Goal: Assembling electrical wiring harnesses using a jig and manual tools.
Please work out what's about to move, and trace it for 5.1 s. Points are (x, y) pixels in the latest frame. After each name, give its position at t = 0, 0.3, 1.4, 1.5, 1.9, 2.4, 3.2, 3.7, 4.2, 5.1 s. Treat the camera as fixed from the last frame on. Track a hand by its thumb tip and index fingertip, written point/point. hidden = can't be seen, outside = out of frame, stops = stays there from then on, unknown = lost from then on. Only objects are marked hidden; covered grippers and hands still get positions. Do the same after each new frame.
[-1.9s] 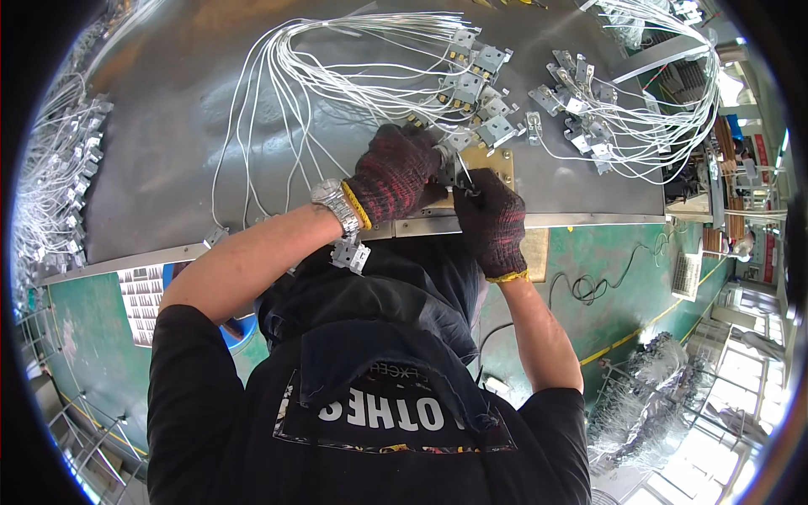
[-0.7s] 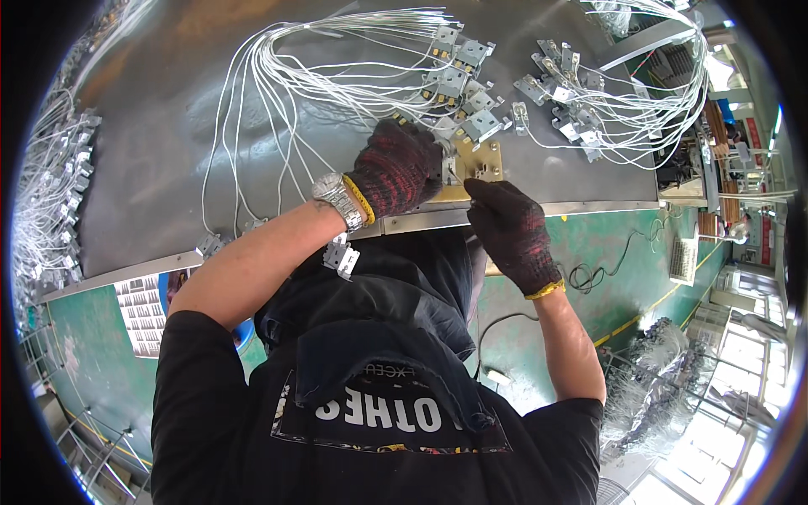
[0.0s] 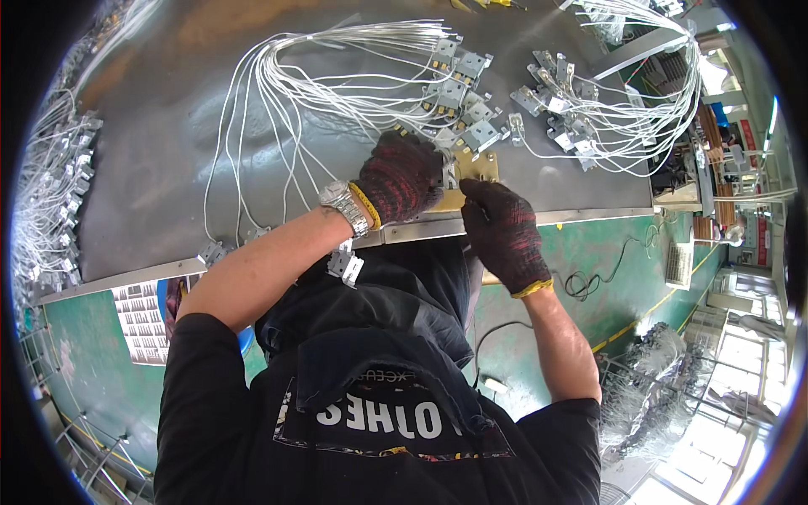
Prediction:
small metal T-handle tool: hidden hidden (470, 184) (477, 175) (471, 175) (457, 175) (474, 242) hidden hidden (442, 156)
metal switch with white lead: hidden hidden (428, 186) (438, 176) (438, 177) (436, 171) (446, 172) (447, 178) (449, 173) (399, 210)
left hand: (435, 192)/(437, 166) (431, 202)/(430, 169) (386, 217)/(407, 164) (396, 210)/(421, 153) (403, 212)/(413, 167) (419, 204)/(416, 163) (429, 194)/(427, 169) (430, 195)/(435, 170) (431, 198)/(441, 169) (409, 241)/(386, 209)
right hand: (471, 203)/(466, 185) (486, 198)/(490, 169) (441, 199)/(447, 190) (448, 190)/(453, 182) (446, 189)/(452, 184) (439, 185)/(449, 179) (469, 208)/(474, 180) (476, 216)/(469, 194) (475, 205)/(469, 187) (437, 169)/(441, 153)

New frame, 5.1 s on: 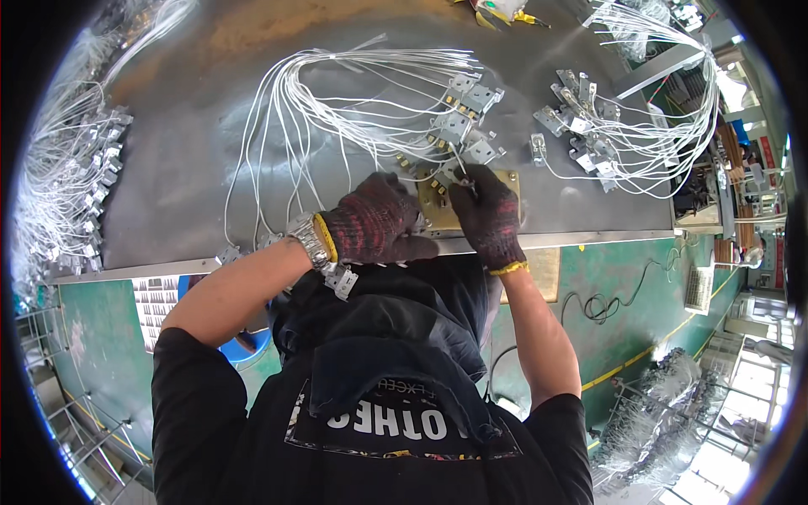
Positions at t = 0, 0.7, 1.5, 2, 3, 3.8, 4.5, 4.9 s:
small metal T-handle tool: (463, 173) (471, 177) (479, 181) (487, 193) hidden hidden (512, 150) (484, 197)
metal switch with white lead: hidden (429, 154) (442, 182) (454, 187) (471, 193) (469, 193) hidden hidden
metal switch with white lead: hidden hidden hidden hidden hidden hidden (484, 156) (452, 193)
left hand: (427, 255)/(406, 223) (407, 158)/(402, 141) (423, 216)/(421, 182) (437, 235)/(447, 179) (451, 214)/(460, 185) (455, 211)/(455, 188) (413, 225)/(422, 181) (418, 223)/(428, 173)
right hand: (458, 186)/(463, 170) (462, 152)/(460, 131) (455, 197)/(457, 192) (460, 206)/(464, 197) (492, 232)/(487, 209) (494, 225)/(494, 206) (495, 161)/(497, 147) (461, 208)/(465, 196)

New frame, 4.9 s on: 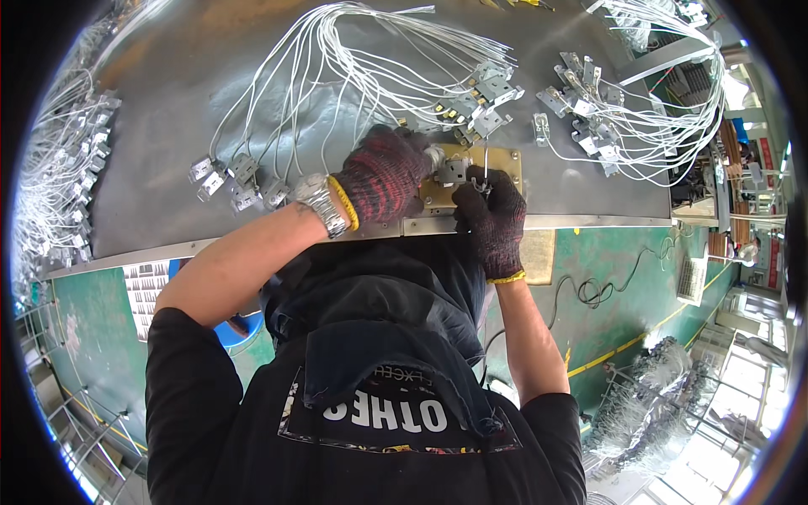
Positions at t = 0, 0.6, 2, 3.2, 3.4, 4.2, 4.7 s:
metal switch with white lead: (452, 170) (454, 169) (470, 168) hidden hidden hidden hidden
left hand: (416, 201)/(427, 150) (432, 203)/(429, 167) (455, 184)/(461, 160) (420, 209)/(414, 157) (414, 211)/(425, 160) (438, 194)/(447, 155) (441, 193)/(450, 148)
right hand: (462, 187)/(466, 175) (460, 186)/(467, 171) (495, 202)/(489, 183) (465, 178)/(459, 168) (459, 188)/(458, 178) (457, 180)/(463, 172) (453, 184)/(454, 177)

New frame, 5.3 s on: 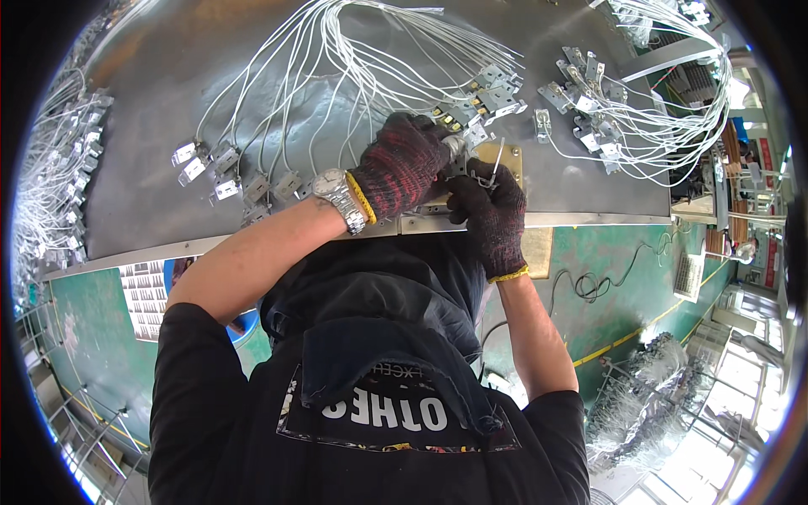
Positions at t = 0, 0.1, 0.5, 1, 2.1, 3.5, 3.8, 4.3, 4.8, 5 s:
small metal T-handle tool: (494, 172) (492, 174) (477, 179) hidden hidden hidden hidden hidden (511, 141) (510, 132)
metal switch with white lead: hidden hidden hidden hidden hidden (459, 135) (459, 129) (455, 132) (475, 136) (468, 129)
left hand: (444, 185)/(452, 141) (444, 181)/(451, 142) (445, 182)/(458, 149) (449, 184)/(449, 161) (447, 197)/(441, 164) (416, 201)/(436, 149) (402, 189)/(396, 118) (402, 149)/(395, 121) (412, 144)/(407, 116) (413, 142)/(402, 118)
right hand: (460, 179)/(463, 170) (459, 182)/(462, 174) (449, 191)/(453, 178) (497, 212)/(489, 186) (444, 148)/(448, 109) (455, 151)/(465, 129) (476, 148)/(487, 133) (465, 147)/(465, 138) (490, 149)/(491, 132) (484, 145)/(484, 127)

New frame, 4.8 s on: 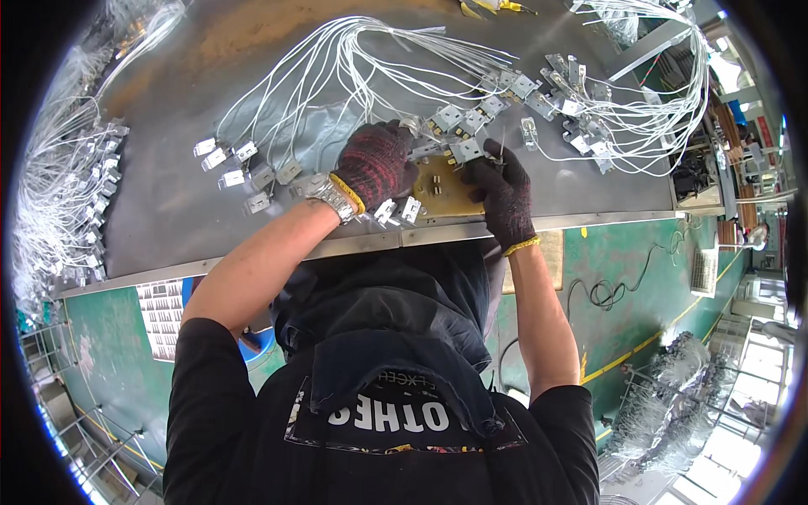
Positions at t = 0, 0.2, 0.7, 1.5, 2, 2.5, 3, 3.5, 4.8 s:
small metal T-handle tool: (500, 151) (497, 143) (494, 147) (503, 141) (498, 144) (528, 136) (479, 181) (481, 181) hidden
metal switch with white lead: hidden hidden hidden hidden hidden (443, 146) (447, 173) (447, 176) (459, 181)
left hand: (408, 164)/(402, 138) (410, 162)/(398, 140) (416, 158)/(395, 139) (428, 162)/(403, 146) (419, 159)/(399, 138) (439, 178)/(421, 154) (437, 191)/(436, 170) (440, 192)/(438, 169) (454, 201)/(446, 174)
right hand: (480, 161)/(482, 146) (473, 157)/(474, 141) (468, 162)/(468, 148) (477, 150)/(476, 142) (476, 154)/(472, 149) (495, 141)/(501, 126) (455, 189)/(464, 178) (456, 193)/(464, 187) (484, 212)/(476, 193)

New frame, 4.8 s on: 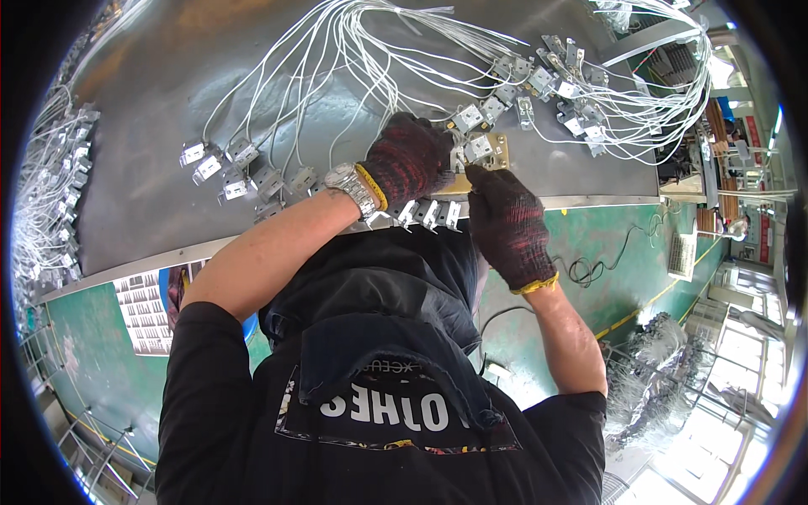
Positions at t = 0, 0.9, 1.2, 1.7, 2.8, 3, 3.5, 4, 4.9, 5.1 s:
small metal T-handle tool: hidden (483, 152) (482, 156) (481, 149) (439, 166) (456, 167) hidden hidden (464, 155) hidden
metal switch with white lead: (457, 160) (439, 205) (439, 205) (439, 205) (439, 205) (439, 205) (439, 205) (439, 205) hidden hidden
metal switch with white lead: (478, 148) (467, 155) (454, 160) (448, 146) (449, 140) (449, 139) (458, 159) (461, 156) (416, 154) hidden
left hand: (446, 180)/(438, 151) (422, 189)/(392, 161) (411, 182)/(398, 161) (419, 173)/(420, 145) (438, 170)/(441, 138) (436, 171)/(437, 146) (441, 180)/(448, 152) (440, 173)/(443, 150) (427, 191)/(411, 168) (441, 199)/(404, 179)
right hand: (481, 193)/(474, 173) (473, 163)/(467, 150) (469, 168)/(463, 169) (456, 160)/(464, 156) (447, 180)/(447, 163) (453, 185)/(453, 160) (483, 196)/(481, 174) (482, 188)/(479, 169) (453, 170)/(456, 152) (453, 155)/(466, 125)

